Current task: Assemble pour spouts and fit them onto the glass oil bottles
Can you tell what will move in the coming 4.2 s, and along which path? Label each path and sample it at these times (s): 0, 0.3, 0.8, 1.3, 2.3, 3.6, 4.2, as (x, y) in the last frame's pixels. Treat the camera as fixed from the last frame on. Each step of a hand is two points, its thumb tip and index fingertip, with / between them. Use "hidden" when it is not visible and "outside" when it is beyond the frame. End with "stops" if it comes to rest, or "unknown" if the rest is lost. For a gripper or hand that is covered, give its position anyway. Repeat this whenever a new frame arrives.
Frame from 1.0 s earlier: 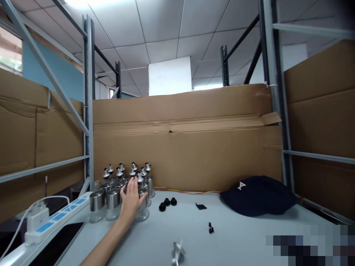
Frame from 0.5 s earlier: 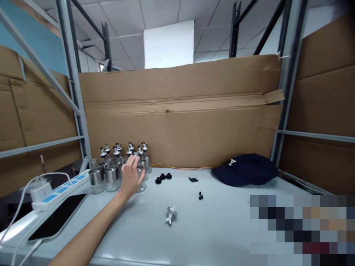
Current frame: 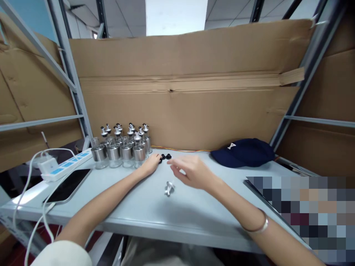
silver pour spout: (169, 189) (169, 189) (169, 189) (169, 189) (181, 182) (176, 177) (177, 180)
black round spout stopper: (160, 160) (170, 167) (170, 170) (168, 169) (165, 167) stops
tiny black spout cap: (198, 173) (198, 173) (198, 173) (198, 173) (197, 174) (179, 172) (179, 174)
left hand: (161, 159)/(163, 160) (170, 167)/(169, 166) (168, 171)/(169, 169) (162, 173)/(176, 170) (181, 180)/(183, 182) (179, 173)/(176, 177) (179, 175)/(176, 179)
right hand: (174, 168)/(167, 168) (188, 165)/(182, 166) (197, 164)/(193, 166) (194, 162)/(190, 163) (200, 175)/(196, 174) (179, 174)/(179, 174) (182, 176)/(179, 176)

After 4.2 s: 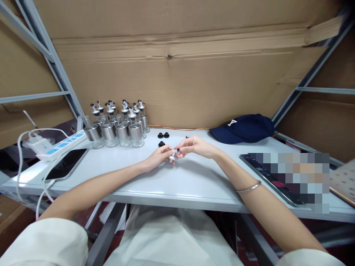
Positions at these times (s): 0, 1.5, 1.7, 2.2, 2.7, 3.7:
silver pour spout: (174, 156) (177, 140) (178, 139) (175, 141) (176, 145) hidden
black round spout stopper: (161, 144) (165, 139) (168, 140) (170, 141) (172, 145) (174, 146)
left hand: (176, 151)/(173, 155) (164, 142)/(166, 137) (167, 142)/(168, 137) (170, 145)/(168, 141) (172, 148)/(169, 144) (174, 147)/(172, 143)
right hand: (179, 152)/(176, 152) (179, 144)/(183, 139) (178, 142)/(185, 138) (177, 143)/(179, 141) (176, 147)/(180, 145) (171, 152)/(169, 144)

